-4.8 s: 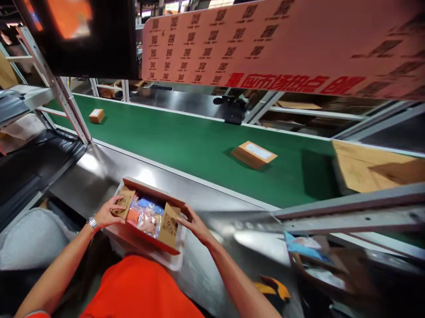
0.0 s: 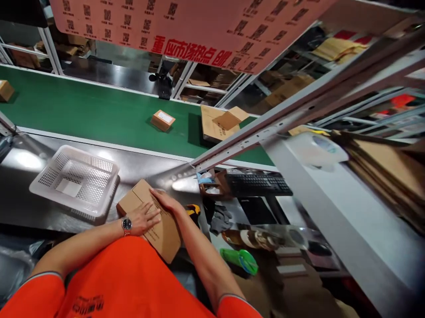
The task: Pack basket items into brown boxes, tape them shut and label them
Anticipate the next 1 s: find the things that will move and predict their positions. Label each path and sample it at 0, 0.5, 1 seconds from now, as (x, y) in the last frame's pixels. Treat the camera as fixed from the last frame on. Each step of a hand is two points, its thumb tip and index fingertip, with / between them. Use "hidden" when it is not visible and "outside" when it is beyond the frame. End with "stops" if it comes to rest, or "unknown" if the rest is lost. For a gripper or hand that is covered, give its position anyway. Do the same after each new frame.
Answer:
left hand: (150, 237)/(161, 221) (145, 244)/(156, 217) (142, 241)/(155, 217)

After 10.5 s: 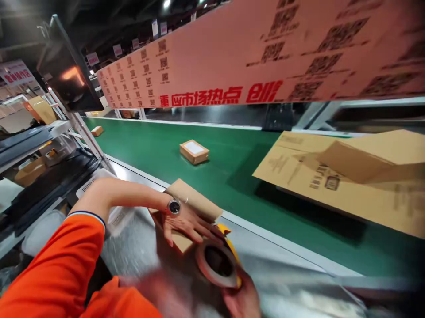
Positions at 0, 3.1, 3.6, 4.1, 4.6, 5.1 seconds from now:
brown cardboard box: (186, 215) (162, 252) (184, 230) (180, 236) (167, 248) (167, 248)
yellow tape dispenser with tape roll: (219, 259) outside stops
white shipping label: hidden hidden hidden hidden (151, 253) (173, 276)
right hand: (231, 263)/(231, 262) (179, 246)/(203, 246) (203, 235)/(221, 225) (198, 232)/(217, 227) (143, 265)/(161, 246) (167, 279)/(162, 271)

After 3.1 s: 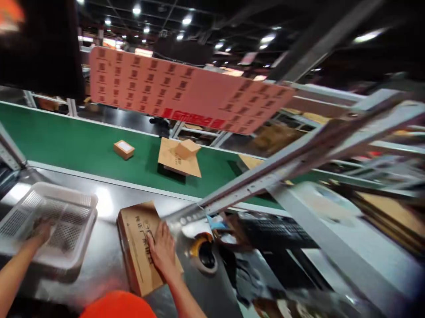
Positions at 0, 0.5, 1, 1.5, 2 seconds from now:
brown cardboard box: (147, 247) (155, 218) (155, 225) (170, 240) (170, 240)
white shipping label: hidden hidden hidden (145, 255) (171, 259)
right hand: (149, 233)/(160, 223) (159, 215)/(165, 203) (157, 214)/(164, 205) (140, 272)/(147, 243) (176, 265)/(159, 262)

